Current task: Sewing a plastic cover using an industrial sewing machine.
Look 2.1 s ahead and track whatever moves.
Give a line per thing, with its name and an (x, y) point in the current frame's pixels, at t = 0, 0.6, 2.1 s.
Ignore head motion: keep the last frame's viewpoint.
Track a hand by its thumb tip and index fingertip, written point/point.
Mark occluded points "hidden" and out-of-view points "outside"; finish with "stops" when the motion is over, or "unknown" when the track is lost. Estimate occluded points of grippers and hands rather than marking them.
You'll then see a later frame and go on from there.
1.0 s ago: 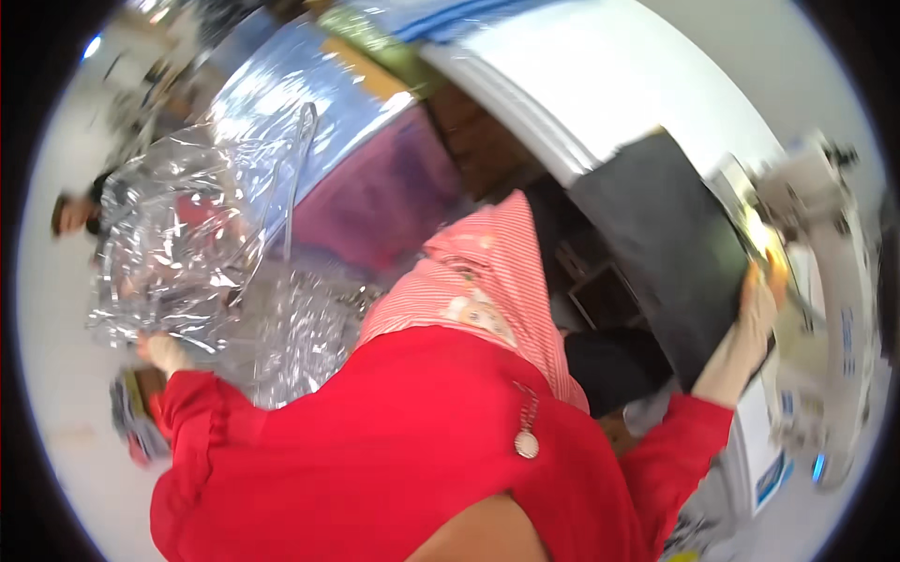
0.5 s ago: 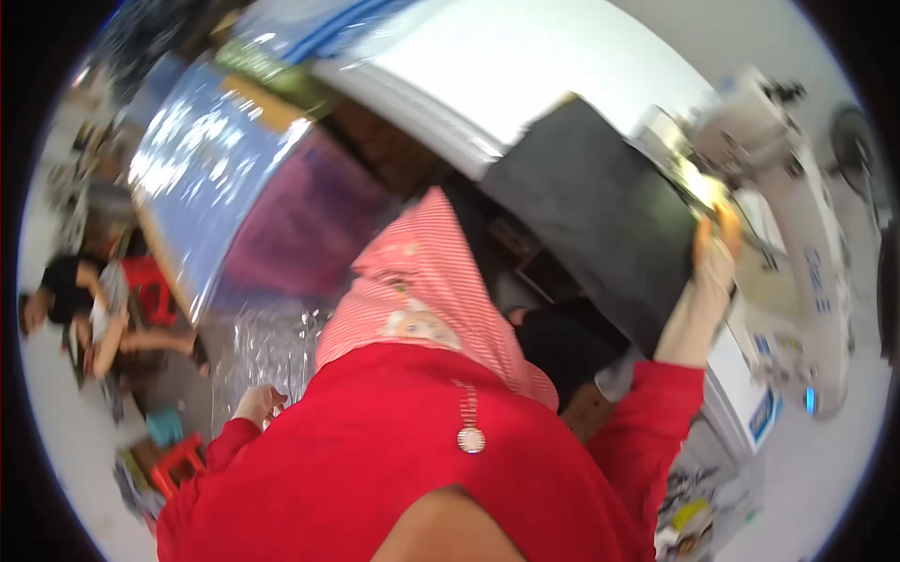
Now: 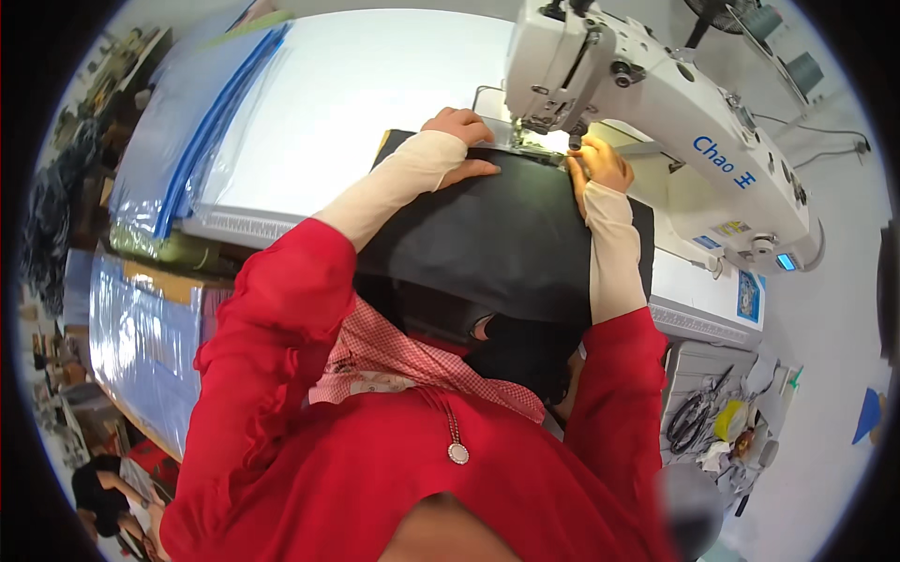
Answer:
left hand: (488, 166)/(488, 143) (504, 150)/(491, 145) (500, 138)/(505, 131)
right hand: (567, 163)/(571, 152) (586, 168)/(590, 148) (562, 173)/(568, 168)

